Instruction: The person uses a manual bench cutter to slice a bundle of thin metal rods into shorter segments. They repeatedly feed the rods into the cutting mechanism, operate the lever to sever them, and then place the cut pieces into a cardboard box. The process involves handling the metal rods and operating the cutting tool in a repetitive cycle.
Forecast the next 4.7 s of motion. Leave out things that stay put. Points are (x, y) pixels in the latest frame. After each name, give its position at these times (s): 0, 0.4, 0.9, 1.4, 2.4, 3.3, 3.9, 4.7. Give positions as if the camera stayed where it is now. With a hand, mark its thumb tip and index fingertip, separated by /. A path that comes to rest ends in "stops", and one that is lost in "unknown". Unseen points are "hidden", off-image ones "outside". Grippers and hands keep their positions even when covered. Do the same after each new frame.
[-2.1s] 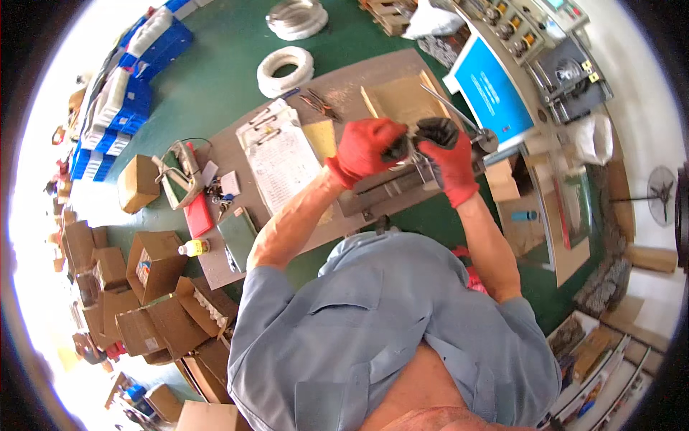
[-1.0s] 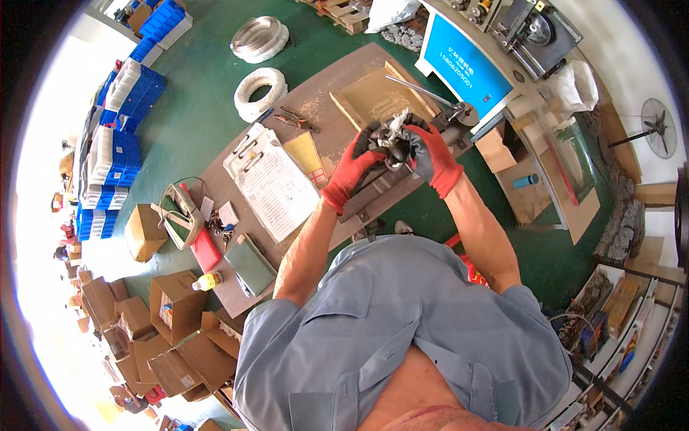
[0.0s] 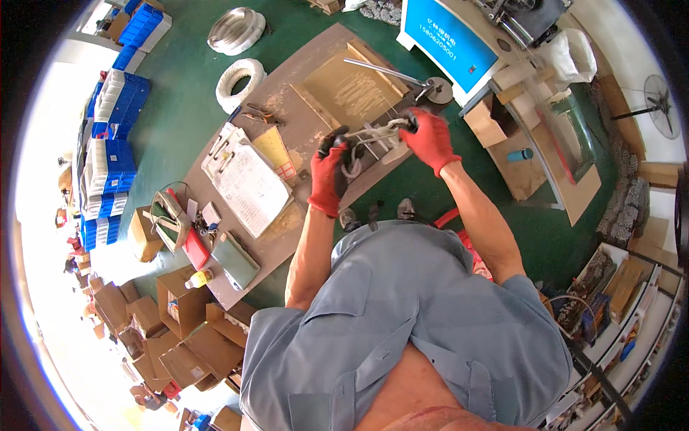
short white rope: (371, 136) (388, 131) (372, 99) (354, 64) (388, 88) (385, 69) (332, 77) (355, 94)
left hand: (341, 143)/(343, 131) (317, 149)/(315, 138) (363, 143)/(331, 115) (366, 102)/(366, 87) (384, 82)/(372, 69) (346, 113)/(353, 106) (263, 131)/(260, 123) (303, 142)/(302, 137)
right hand: (404, 125)/(407, 112) (438, 92)/(434, 88) (404, 67)/(396, 66) (386, 50)/(392, 32) (395, 68)/(390, 62) (416, 25)/(408, 30) (408, 25)/(402, 29) (414, 51)/(423, 58)

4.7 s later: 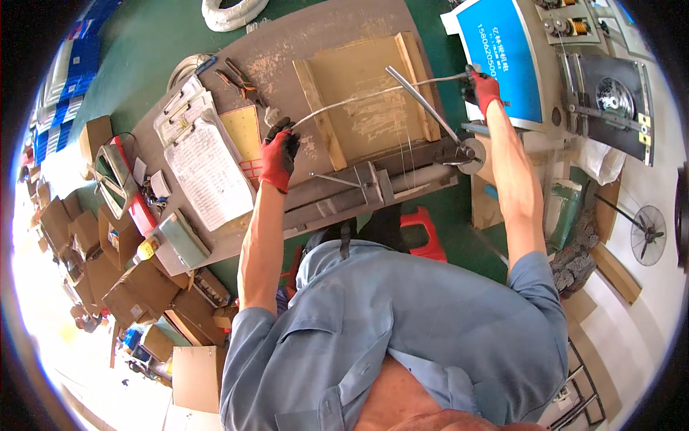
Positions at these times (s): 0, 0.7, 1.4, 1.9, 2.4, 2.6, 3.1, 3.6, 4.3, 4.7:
short white rope: (371, 95) (333, 47) stops
red plastic stool: (422, 235) (422, 235) (422, 235) (422, 235) (412, 254) (410, 253) (432, 229) (438, 242) stops
left hand: (285, 131)/(285, 120) (273, 151)/(274, 144) (326, 133)/(323, 115) (394, 132)/(404, 104) (451, 161)/(468, 155) (449, 158)/(463, 153) (452, 155)/(471, 146) (457, 136)/(481, 124) (531, 194)/(525, 191) (532, 202)/(533, 201)
right hand: (466, 68)/(469, 79) (410, 186)/(409, 188) (395, 141)/(392, 144) (423, 220)/(429, 215) (423, 251)/(428, 252) (418, 247)/(421, 248) (420, 227)/(421, 226) (482, 226)/(482, 221) (576, 201)/(573, 194) (534, 195)/(533, 192)

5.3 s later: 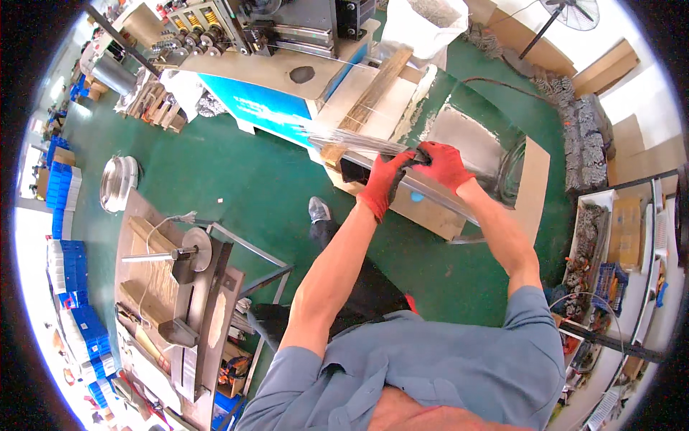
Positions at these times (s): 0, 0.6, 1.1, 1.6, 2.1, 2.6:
bundle of thin metal rods: (404, 152) (394, 110) (532, 86) (530, 106) (529, 90) (308, 109)
left hand: (410, 153)/(407, 149) (414, 163)/(396, 129) (323, 242)/(315, 228) (316, 251)/(310, 241) (316, 252)/(307, 239) (432, 196)/(444, 151)
right hand: (415, 168)/(419, 151) (419, 139)/(421, 123) (520, 67)/(519, 66) (501, 100)/(513, 93) (510, 80)/(508, 81) (411, 86)/(407, 79)

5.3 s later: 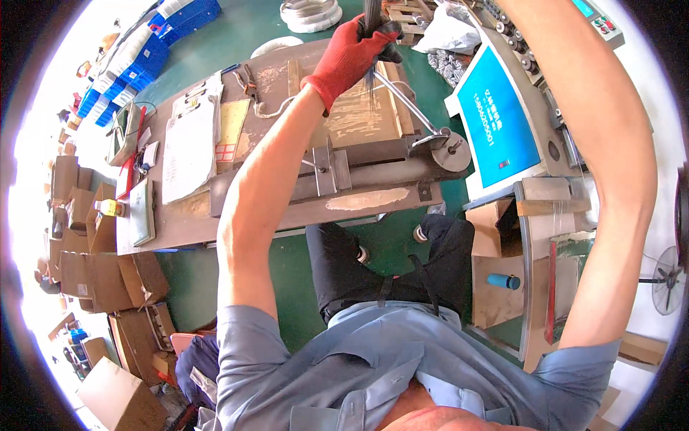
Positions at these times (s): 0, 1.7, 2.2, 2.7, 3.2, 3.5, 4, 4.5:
bundle of thin metal rods: (371, 19) (371, 23) (370, 1) outside outside (415, 28) (439, 90) (418, 73)
left hand: (395, 32)/(392, 32) (388, 77)/(386, 82) (384, 77)/(386, 80) (374, 27)/(372, 34) outside unknown

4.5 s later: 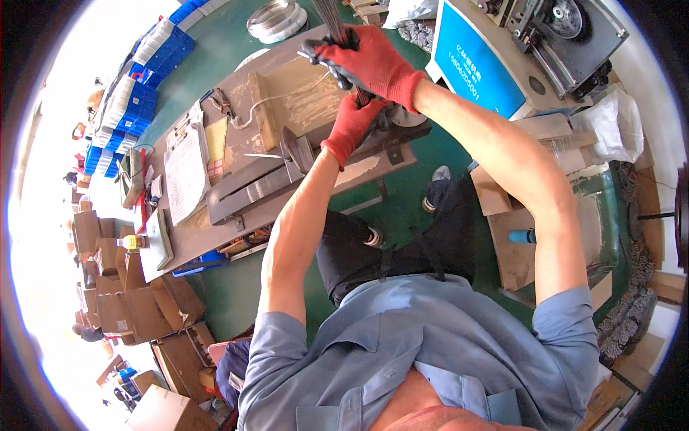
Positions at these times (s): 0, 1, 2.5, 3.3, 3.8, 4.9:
bundle of thin metal rods: (344, 45) (389, 17) (387, 59) (397, 73) (415, 93) (398, 99)
bundle of thin metal rods: hidden hidden hidden (377, 46) (374, 84) (230, 195)
left hand: (385, 100)/(385, 97) (402, 99)/(404, 97) (359, 141)/(364, 141) (354, 142)/(349, 136) (327, 174)/(319, 164) (245, 220)/(251, 222)
right hand: (314, 52)/(318, 59) (356, 51)/(356, 57) (375, 115)/(370, 111) (375, 114)/(372, 112) (408, 91)/(401, 92) (405, 73)/(397, 72)

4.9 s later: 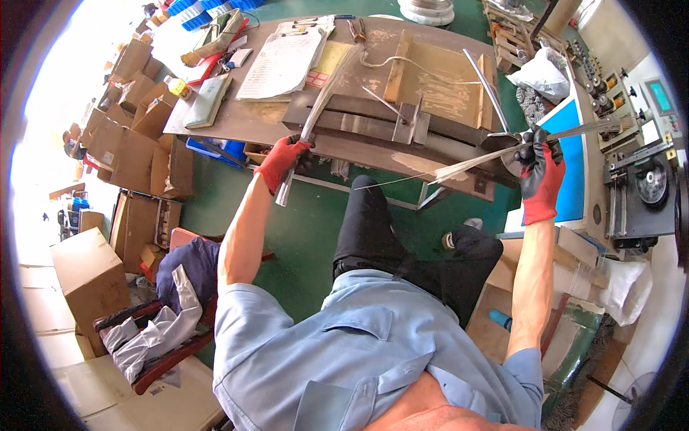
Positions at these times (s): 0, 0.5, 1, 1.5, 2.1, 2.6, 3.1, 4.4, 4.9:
bundle of thin metal rods: (522, 148) (534, 112) (543, 98) (537, 73) (508, 88) (511, 82) (516, 79) (556, 54) (527, 67)
left hand: (309, 141)/(311, 147) (340, 113)/(343, 85) (525, 124)/(529, 109) (519, 97)/(523, 90) (480, 142)/(484, 132) (477, 142)/(478, 126) (474, 144)/(476, 131) (470, 142)/(473, 127) (468, 143)/(469, 132)
right hand: (542, 135)/(535, 129) (542, 101)/(537, 94) (575, 51)/(578, 46) (563, 25)/(567, 25) (526, 69)/(533, 63) (525, 65)/(535, 53) (522, 82)/(531, 67) unknown

